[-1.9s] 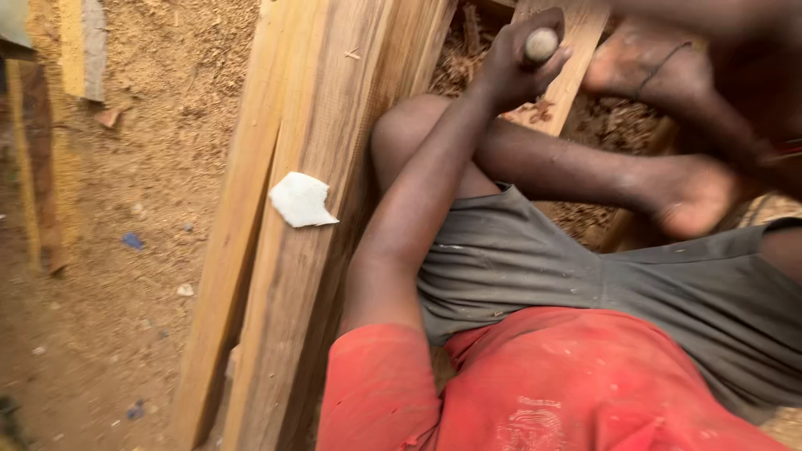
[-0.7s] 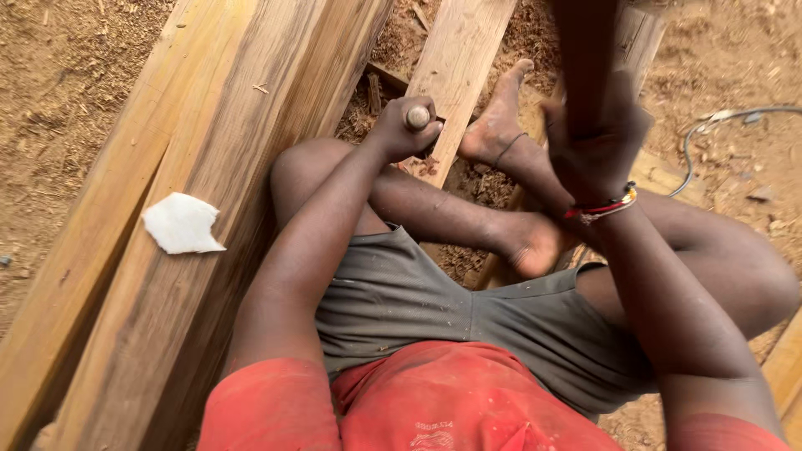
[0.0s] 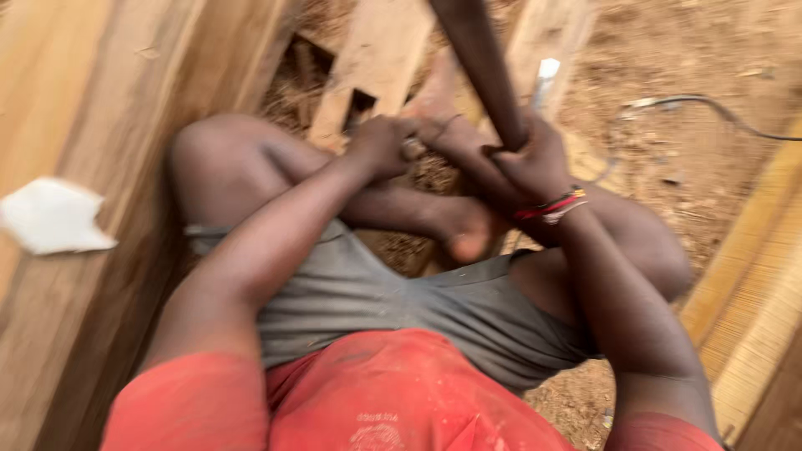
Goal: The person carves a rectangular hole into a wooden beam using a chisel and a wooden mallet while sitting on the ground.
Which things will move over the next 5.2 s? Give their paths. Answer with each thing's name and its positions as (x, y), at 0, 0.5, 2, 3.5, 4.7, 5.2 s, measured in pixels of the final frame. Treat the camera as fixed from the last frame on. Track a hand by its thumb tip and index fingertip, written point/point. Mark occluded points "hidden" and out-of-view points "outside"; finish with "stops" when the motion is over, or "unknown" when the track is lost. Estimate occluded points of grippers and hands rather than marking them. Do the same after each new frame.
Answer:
wooden-handled chisel: (409, 148) (308, 41) (357, 62) hidden (364, 63) (353, 63)
dark wooden mallet: (481, 60) (457, 96) hidden (443, 73) (557, 35) (427, 69)
left hand: (419, 157)/(420, 139) (353, 39)/(337, 45) (378, 79)/(371, 69) unknown
right hand: (485, 147)/(506, 110) (450, 155)/(461, 155) outside (445, 126)/(456, 121) (501, 75)/(523, 56) (461, 127)/(483, 117)

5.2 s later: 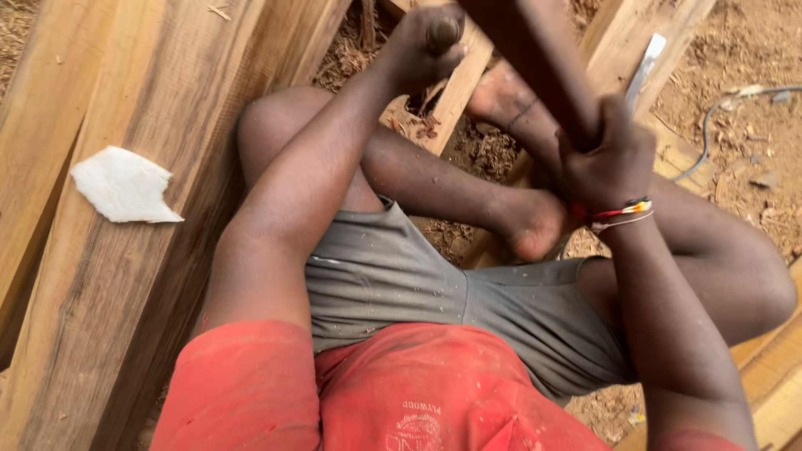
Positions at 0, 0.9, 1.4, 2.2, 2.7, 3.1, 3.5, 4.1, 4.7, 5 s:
wooden-handled chisel: (442, 34) (446, 40) (435, 51) (430, 41) (418, 23) (402, 37) (405, 65) hidden hidden hidden
dark wooden mallet: (536, 53) (746, 45) (528, 45) (546, 71) (555, 83) (557, 74) (579, 74) (502, 74) (462, 50) (448, 49)
left hand: (463, 52)/(455, 46) (462, 58)/(456, 49) (449, 70)/(449, 58) (470, 51)/(456, 55) (463, 40)/(450, 35) (440, 49)/(420, 52) (443, 68)/(422, 70) (412, 87)/(404, 84) (415, 86)/(411, 75) (440, 76)/(438, 60)
right hand: (564, 124)/(595, 116) (593, 98)/(613, 98) (543, 112)/(571, 102) (532, 109)/(536, 124) (532, 94)/(544, 100) (533, 89)/(546, 99) (552, 88)/(591, 68) (589, 135)/(603, 126) (558, 138)/(570, 122) (551, 143)/(558, 118)

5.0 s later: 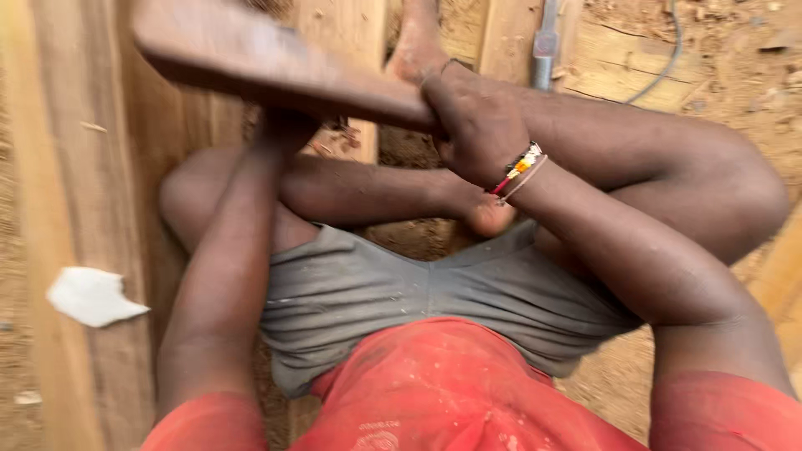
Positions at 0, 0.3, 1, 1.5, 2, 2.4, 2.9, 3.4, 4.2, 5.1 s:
wooden-handled chisel: hidden hidden (217, 57) (302, 6) (316, 23) (332, 39) (316, 41) (304, 20) (327, 36) outside
dark wooden mallet: (294, 73) (327, 68) (445, 38) outside (482, 27) outside (513, 8) outside outside (404, 17)
left hand: (333, 85)/(325, 70) (340, 93)/(320, 63) (252, 30)/(243, 72) (326, 36)/outside (343, 35)/(325, 36) (356, 57)/(344, 51) (339, 56)/(328, 52) (338, 38)/(322, 35) (354, 53)/(338, 38) outside
right hand: (444, 117)/(433, 93) (438, 106)/(437, 85) (433, 99)/(452, 96) (427, 93)/(440, 88) (440, 74)/(466, 55) (430, 61)/(441, 51) (470, 8)/outside (465, 61)/(488, 60) (425, 79)/(447, 51) (409, 78)/(428, 74)

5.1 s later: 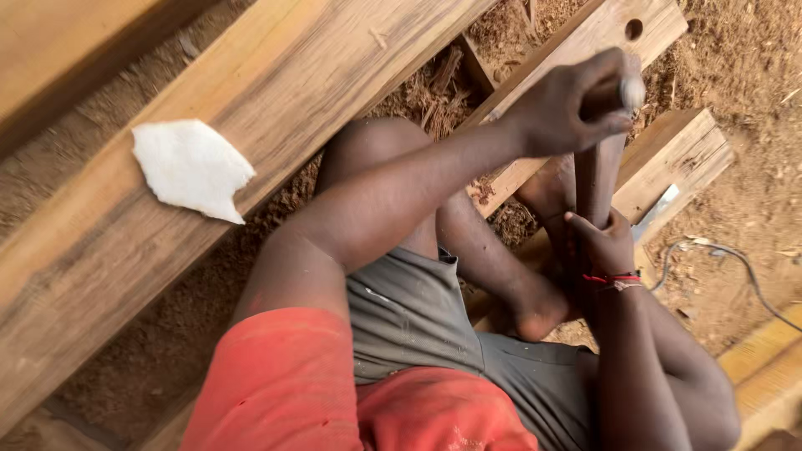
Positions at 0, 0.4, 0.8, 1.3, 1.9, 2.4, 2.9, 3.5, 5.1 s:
wooden-handled chisel: (612, 96) (590, 176) (572, 132) (577, 256) (593, 132) (610, 180) (614, 186) (595, 158) (611, 136)
dark wooden mallet: (598, 175) (600, 133) (597, 160) (562, 214) (533, 196) (608, 140) (597, 149) (659, 128) (749, 159)
left hand: (634, 129)/(640, 71) (591, 207)/(601, 172) (602, 161)/(598, 135) (627, 282)/(582, 271) (623, 138)/(615, 103) (660, 189)/(653, 158) (648, 196)/(639, 160) (633, 159)/(611, 143) (639, 143)/(622, 130)
right hand: (568, 213)/(575, 217) (567, 216)/(575, 222) (562, 218)/(568, 222) (513, 239)/(556, 234) (484, 197)/(528, 201) (569, 267)/(566, 258) (545, 256)/(542, 248) (570, 258)/(569, 246) (645, 263)/(669, 268)

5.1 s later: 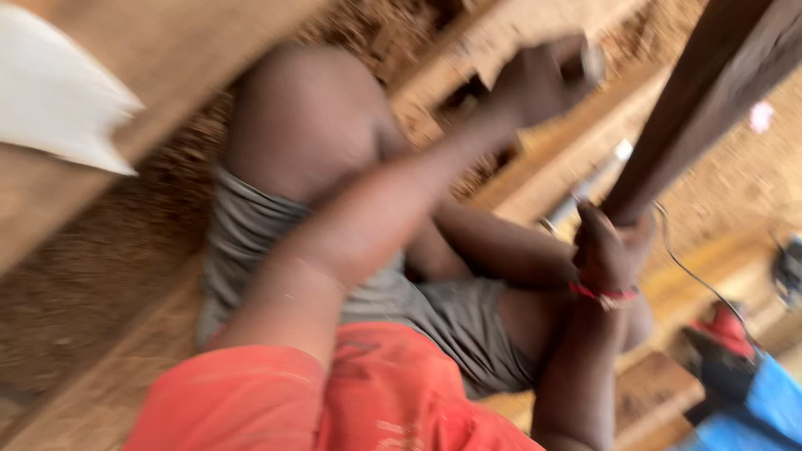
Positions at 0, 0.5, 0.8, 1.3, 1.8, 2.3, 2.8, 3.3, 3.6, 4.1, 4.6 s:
wooden-handled chisel: (574, 66) (548, 84) (533, 94) (508, 112) (519, 131) (490, 118) (514, 119) (554, 81) (563, 103) (559, 102) (547, 100)
dark wooden mallet: (695, 106) (637, 203) (550, 271) (676, 280) (624, 118) (618, 122) (778, 249) (639, 113) (640, 201) (699, 229) (719, 184)
right hand: (581, 205)/(601, 211) (587, 235)/(587, 241) (551, 212)/(551, 223) (641, 264)/(657, 264) (580, 218)/(608, 220) (629, 214)/(652, 218) (660, 211)/(696, 217) (584, 207)/(599, 211) (609, 208)/(615, 214) (651, 220)/(674, 227) (745, 246)/(787, 261)

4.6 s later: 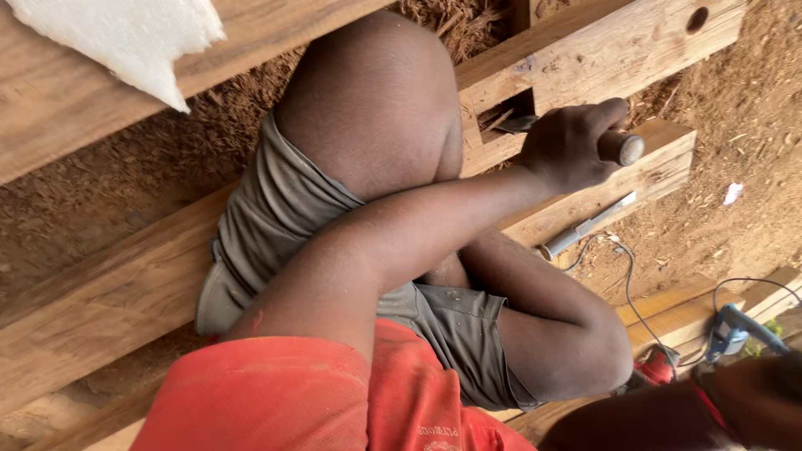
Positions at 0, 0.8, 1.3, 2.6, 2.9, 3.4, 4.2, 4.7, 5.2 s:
wooden-handled chisel: (589, 140) (613, 216) (572, 155) (548, 80) (580, 188) (607, 170) (602, 95) (561, 113) (548, 119)
dark wooden mallet: (729, 263) (778, 199) hidden (636, 229) (709, 277) (742, 359) (687, 218) (692, 272) (674, 299)
left hand: (617, 155)/(612, 130) (643, 225)/(631, 211) (615, 156)/(598, 147) (579, 91)/(563, 81) (622, 195)/(601, 184) (653, 181)/(642, 162) (619, 99)/(598, 112) (596, 113)/(550, 131) (585, 126)/(561, 137)
right hand: (746, 328)/(779, 351) (632, 262)/(653, 265) (798, 371)/outside (584, 258)/(607, 262) (652, 277)/(692, 279) (770, 380)/(779, 365) (625, 271)/(608, 262) (658, 296)/(632, 289) (655, 311)/(628, 298)

